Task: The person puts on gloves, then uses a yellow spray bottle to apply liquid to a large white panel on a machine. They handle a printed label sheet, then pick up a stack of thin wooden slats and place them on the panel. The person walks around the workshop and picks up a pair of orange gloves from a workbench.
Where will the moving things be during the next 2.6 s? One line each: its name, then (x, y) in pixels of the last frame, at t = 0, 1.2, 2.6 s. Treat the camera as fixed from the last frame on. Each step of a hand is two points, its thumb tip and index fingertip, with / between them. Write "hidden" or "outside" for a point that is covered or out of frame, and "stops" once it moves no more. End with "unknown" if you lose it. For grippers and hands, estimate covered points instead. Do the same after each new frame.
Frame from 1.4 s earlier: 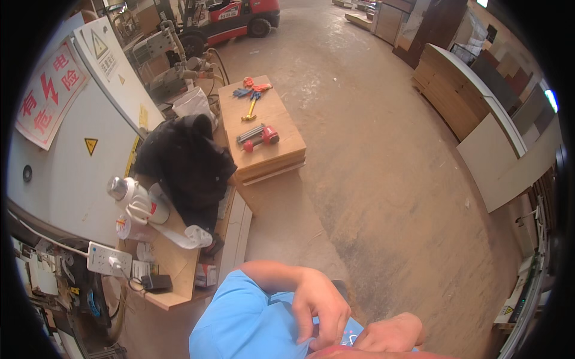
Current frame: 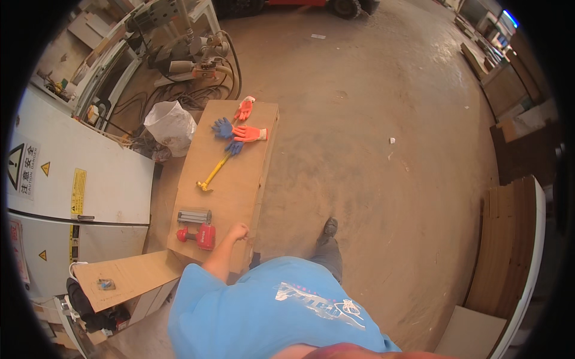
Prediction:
orange work glove: (244, 109) (243, 111) (372, 16)
orange work glove: (250, 134) (261, 125) (368, 38)
left hand: (251, 229)/(251, 233) (266, 144)/(264, 146) (368, 34)/(365, 38)
right hand: (349, 315)/(348, 315) (254, 108)/(256, 108) (368, 26)/(365, 24)

